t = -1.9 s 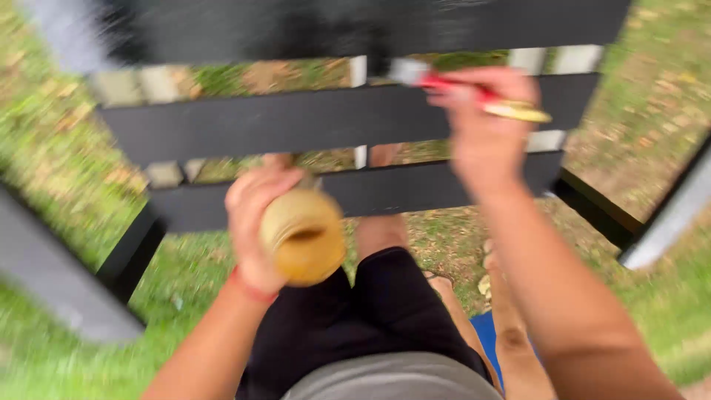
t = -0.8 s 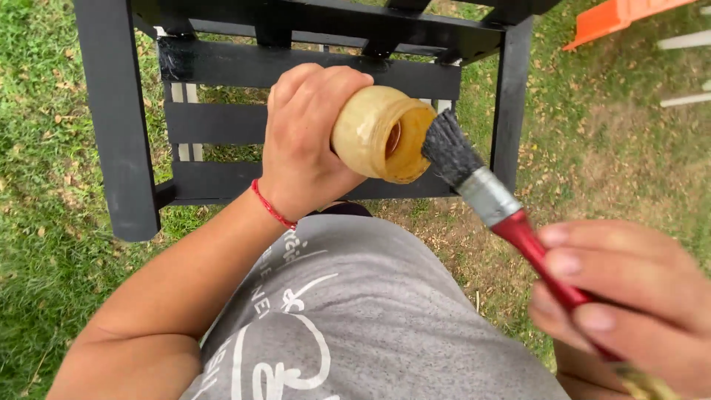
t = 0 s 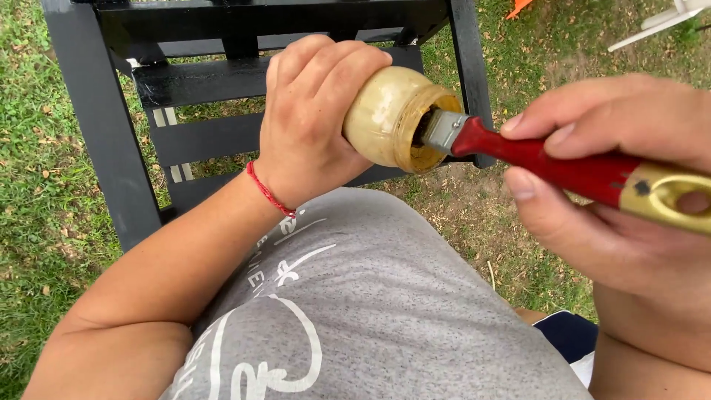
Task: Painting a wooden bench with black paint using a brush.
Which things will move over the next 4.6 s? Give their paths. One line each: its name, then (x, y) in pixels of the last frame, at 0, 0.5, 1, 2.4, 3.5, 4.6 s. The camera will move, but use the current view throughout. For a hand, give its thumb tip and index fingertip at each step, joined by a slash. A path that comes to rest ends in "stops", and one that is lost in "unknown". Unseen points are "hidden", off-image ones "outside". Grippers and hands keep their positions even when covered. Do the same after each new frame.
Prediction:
glass jar of amber varnish: (398, 119) (405, 122) (417, 102) (336, 61) (314, 79) (322, 81)
paintbrush with red and gold handle: (555, 162) (562, 169) (574, 99) (399, 46) (384, 51) (429, 58)
left hand: (387, 102)/(384, 65) (395, 107)/(397, 69) (410, 91)/(406, 51) (346, 65)/(332, 47) (324, 88)/(310, 68) (336, 92)/(318, 68)
right hand: (510, 171)/(561, 144) (502, 177)/(549, 150) (532, 105)/(594, 67) (401, 49)/(408, 42) (386, 53)/(385, 53) (423, 55)/(424, 51)

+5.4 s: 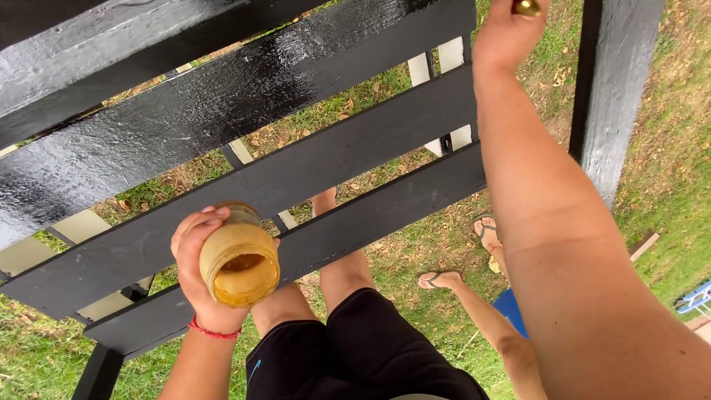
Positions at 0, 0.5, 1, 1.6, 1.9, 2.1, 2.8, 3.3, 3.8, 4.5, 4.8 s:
glass jar of amber varnish: (239, 256) (242, 253) (251, 252) (252, 249) (250, 249) (246, 250) (244, 253) (242, 256) (247, 258) (244, 268) (243, 268)
paintbrush with red and gold handle: (522, 7) (414, 20) (469, 9) (471, 2) outside outside outside (502, 28) (495, 29) (489, 49) (464, 49)
left hand: (279, 245)/(220, 224) (282, 244)/(222, 220) (290, 242)/(233, 217) (291, 239)/(234, 214) (290, 240)/(234, 216) (286, 241)/(228, 217) (284, 239)/(224, 218) (282, 244)/(224, 223) (286, 246)/(229, 223) (284, 254)/(227, 232) (282, 255)/(226, 234)
right hand: outside (420, 21)/(426, 31) (469, 18)/(469, 14) outside outside outside outside (502, 37)/(504, 36) (498, 28)/(505, 25) (487, 48)/(487, 48) (463, 53)/(466, 53)

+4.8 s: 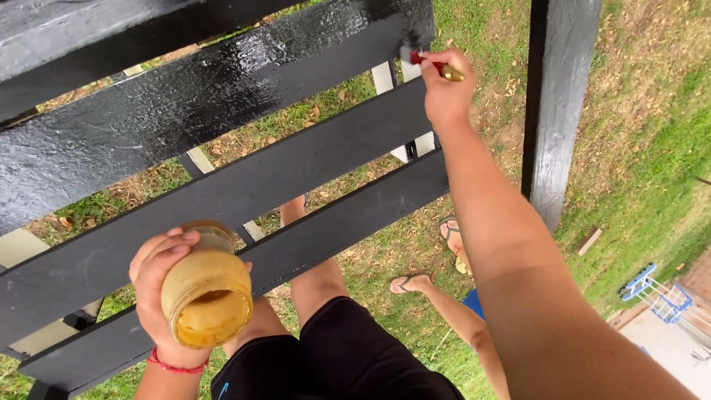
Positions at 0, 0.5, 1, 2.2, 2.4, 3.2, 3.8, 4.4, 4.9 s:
glass jar of amber varnish: (207, 286) (213, 283) (209, 293) (167, 329) (165, 333) (143, 343) (130, 348) (198, 303) (215, 293)
paintbrush with red and gold handle: (427, 61) (455, 38) (358, 95) (233, 87) (313, 51) (267, 101) (260, 114) (436, 36) (375, 64)
left hand: (250, 269)/(187, 249) (255, 269)/(194, 249) (253, 274)/(192, 256) (181, 322)/(147, 294) (181, 330)/(146, 299) (164, 327)/(121, 306) (144, 334)/(107, 310) (242, 288)/(177, 267) (257, 272)/(196, 252)
right hand: (426, 65)/(429, 64) (459, 46)/(457, 42) (368, 95)/(372, 93) (235, 82)/(234, 80) (313, 49)/(309, 49) (270, 100)/(267, 102) (260, 122)/(255, 123) (440, 39)/(433, 40) (381, 63)/(386, 60)

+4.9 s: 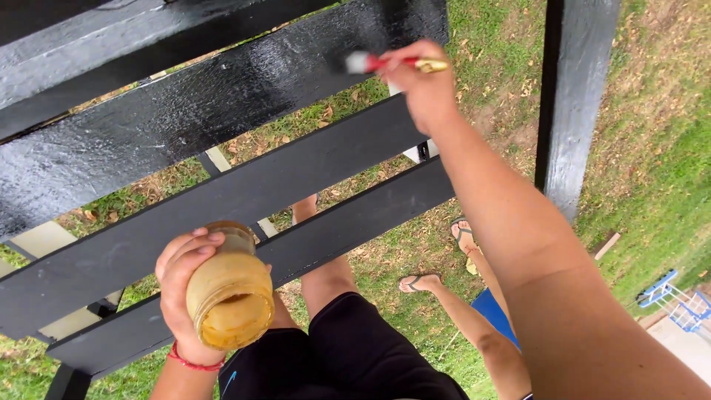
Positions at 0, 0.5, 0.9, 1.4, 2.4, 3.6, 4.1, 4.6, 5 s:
glass jar of amber varnish: (230, 287) (235, 284) (234, 281) (228, 289) (230, 287) (108, 387) (112, 379) (146, 364) (163, 351)
paintbrush with red and gold handle: (387, 63) (427, 45) (333, 94) (458, 50) (328, 68) (349, 46) (170, 176) (422, 41) (245, 145)
left hand: (270, 267)/(213, 247) (277, 271)/(220, 245) (275, 265)/(218, 242) (268, 271)/(212, 250) (271, 274)/(215, 249) (128, 396)/(88, 347) (147, 367)/(86, 342) (164, 378)/(127, 326) (202, 336)/(139, 315)
right hand: (394, 62)/(398, 59) (431, 39)/(432, 40) (343, 90)/(346, 86) (454, 57)/(447, 56) (328, 68)/(327, 66) (350, 45)/(337, 42) (183, 170)/(180, 176) (417, 45)/(407, 43) (250, 143)/(248, 144)

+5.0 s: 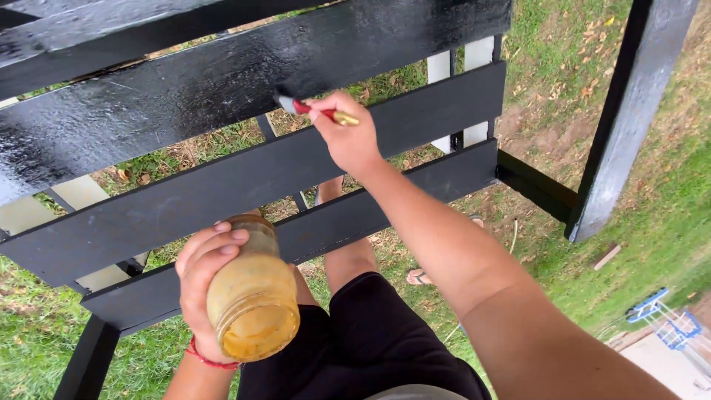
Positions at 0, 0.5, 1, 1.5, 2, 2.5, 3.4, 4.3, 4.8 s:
glass jar of amber varnish: (252, 289) (273, 274) (240, 290) (234, 292) (231, 302) (226, 305) (184, 331) (122, 361) outside
paintbrush with red and gold handle: (314, 110) (438, 59) (452, 76) (387, 96) (314, 117) (446, 79) (327, 88) (316, 74) (366, 72)
left hand: (284, 280)/(234, 252) (314, 261)/(256, 233) (290, 271)/(220, 248) (285, 274)/(212, 255) (283, 283)/(211, 260) (275, 284)/(207, 264) (219, 319)/(162, 296) (145, 367)/(103, 326) outside/(81, 360)
right hand: (319, 109)/(318, 109) (438, 59)/(440, 58) (452, 77)/(450, 83) (379, 99)/(380, 99) (321, 116)/(323, 119) (436, 80)/(436, 81) (324, 90)/(320, 96) (321, 72)/(313, 75) (367, 70)/(363, 73)

